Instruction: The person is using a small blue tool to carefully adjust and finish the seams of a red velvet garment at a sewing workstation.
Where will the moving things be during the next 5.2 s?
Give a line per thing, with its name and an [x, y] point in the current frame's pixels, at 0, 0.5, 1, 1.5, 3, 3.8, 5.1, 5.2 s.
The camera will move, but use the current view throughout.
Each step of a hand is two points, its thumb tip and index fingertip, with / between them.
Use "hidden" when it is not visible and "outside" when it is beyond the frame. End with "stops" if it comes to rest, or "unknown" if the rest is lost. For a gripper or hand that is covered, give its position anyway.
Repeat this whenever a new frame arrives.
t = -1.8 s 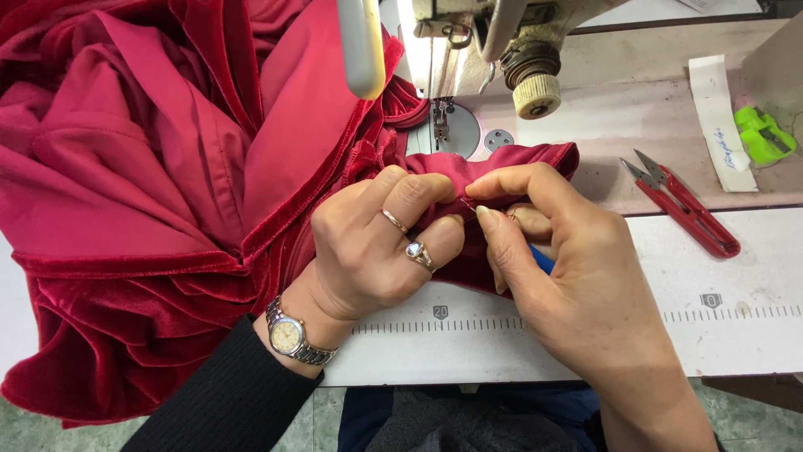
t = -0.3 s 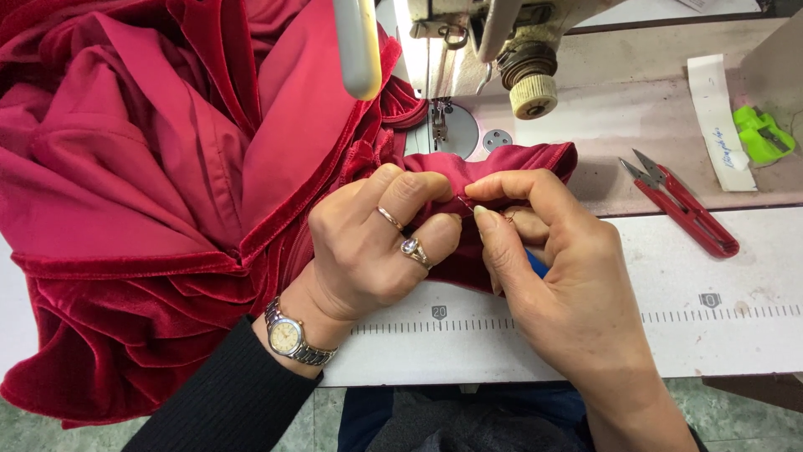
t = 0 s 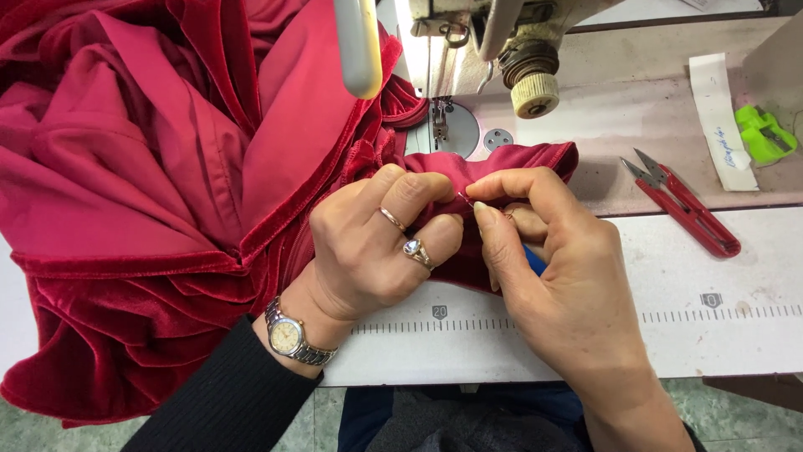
blue seam ripper: [529, 255] [533, 256] [528, 255] [527, 261] [526, 262] [534, 229] [522, 240] [522, 240]
left hand: [443, 186]/[440, 226] [441, 192]/[440, 228] [441, 192]/[439, 224] [438, 192]/[437, 226] [439, 193]/[441, 228] [458, 184]/[450, 191] [441, 150]/[388, 200] [443, 152]/[392, 204]
right hand: [479, 210]/[472, 203] [480, 216]/[471, 203] [479, 213]/[472, 201] [481, 212]/[469, 198] [478, 216]/[467, 199] [489, 212]/[494, 176] [471, 198]/[463, 174] [471, 198]/[463, 175]

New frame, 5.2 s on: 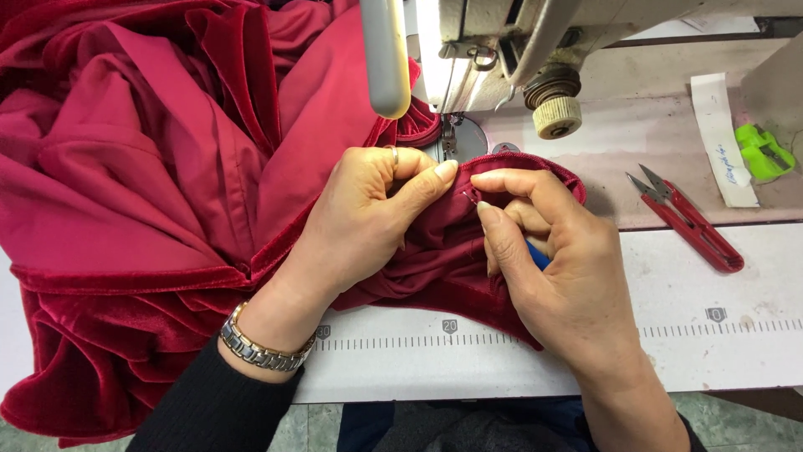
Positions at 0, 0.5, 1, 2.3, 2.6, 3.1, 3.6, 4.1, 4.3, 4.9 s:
blue seam ripper: [534, 254] [528, 251] [526, 251] [530, 253] [527, 250] [528, 250] [528, 249] [476, 202] stops
left hand: [456, 165]/[405, 216] [455, 164]/[409, 221] [454, 182]/[445, 218] [456, 183]/[452, 219] [455, 181]/[443, 220] [455, 183]/[442, 218] [457, 183]/[443, 220] stops

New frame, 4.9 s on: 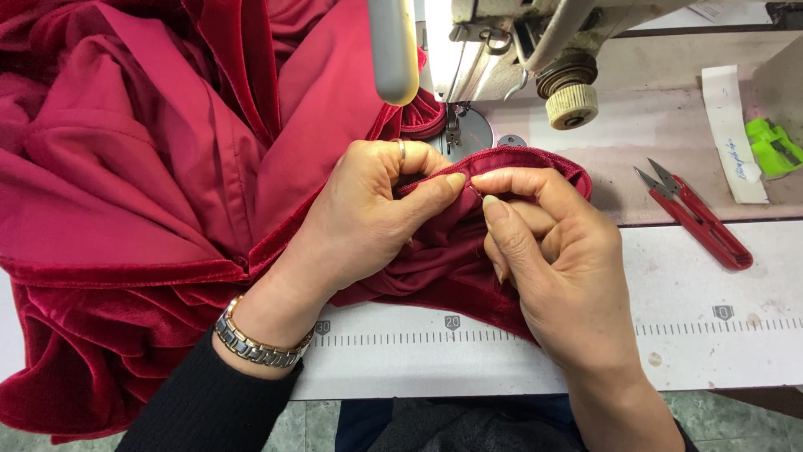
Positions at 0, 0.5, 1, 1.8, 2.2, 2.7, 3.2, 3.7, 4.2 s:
right hand: [486, 203]/[474, 190] [486, 204]/[474, 189] [485, 203]/[473, 188] [483, 199]/[475, 191] [495, 189]/[481, 197] [503, 200]/[475, 189] [492, 203]/[476, 194] [496, 195]/[482, 194] [490, 204]/[480, 186]

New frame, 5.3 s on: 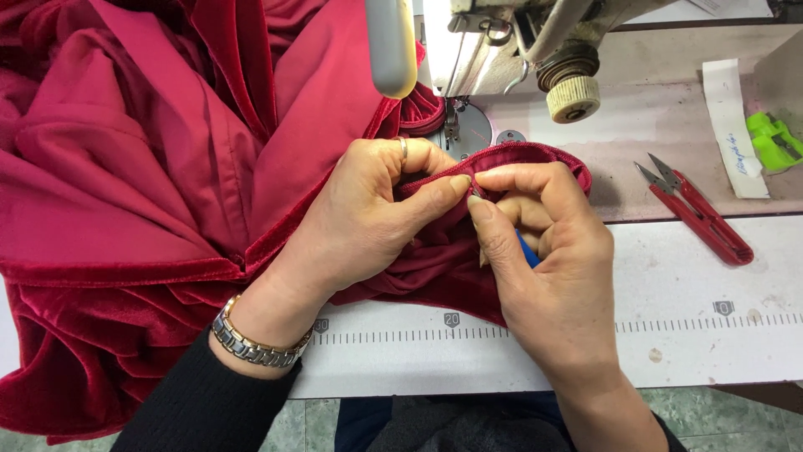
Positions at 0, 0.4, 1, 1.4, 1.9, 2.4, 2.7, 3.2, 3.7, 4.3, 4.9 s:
blue seam ripper: [526, 250] [480, 186] [517, 244] [476, 185] [483, 188] [525, 171] [544, 229] [552, 212] [534, 224] [540, 209] [525, 214]
left hand: [471, 179]/[462, 207] [471, 180]/[441, 217] [469, 173]/[440, 213] [469, 179]/[446, 217] [469, 177]/[451, 214] [467, 180]/[461, 208] [464, 178]/[460, 204] [463, 177]/[451, 212] [464, 175]/[446, 209] stops
right hand: [476, 204]/[482, 188] [490, 188]/[488, 201] [471, 205]/[476, 183] [483, 189]/[477, 197] [497, 183]/[487, 210] [537, 181]/[508, 182] [481, 204]/[501, 186] [510, 182]/[519, 202] [470, 206]/[491, 205] [497, 186]/[505, 205] [477, 192]/[494, 216]

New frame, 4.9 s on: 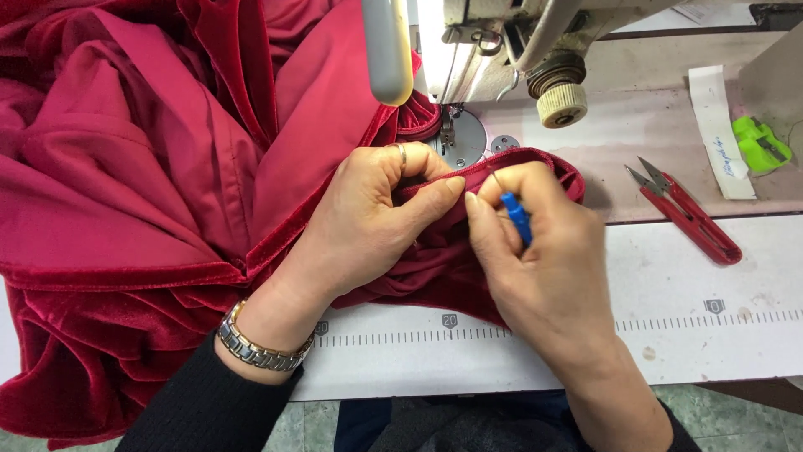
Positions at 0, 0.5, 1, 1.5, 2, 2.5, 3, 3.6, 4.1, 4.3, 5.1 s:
blue seam ripper: [517, 218] [532, 241] [549, 265] [544, 263] [539, 263] [536, 261] [535, 260] [533, 261] [523, 252] [529, 245] [552, 215]
left hand: [460, 181]/[440, 212] [457, 179]/[454, 209] [461, 171]/[450, 207] [466, 178]/[461, 206] [462, 178]/[459, 209] [467, 185]/[462, 202] [465, 185]/[461, 205] [469, 187]/[461, 208] [474, 192]/[465, 215] [474, 192]/[467, 213] [462, 181]/[452, 217]
right hand: [470, 198]/[487, 221] [553, 181]/[532, 176] [505, 220]/[489, 199] [500, 219]/[486, 190] [495, 219]/[484, 192] [491, 218]/[484, 187] [491, 216]/[483, 191] [487, 213]/[484, 192] [521, 202]/[497, 193] [496, 207]/[479, 190] [508, 189]/[516, 193]

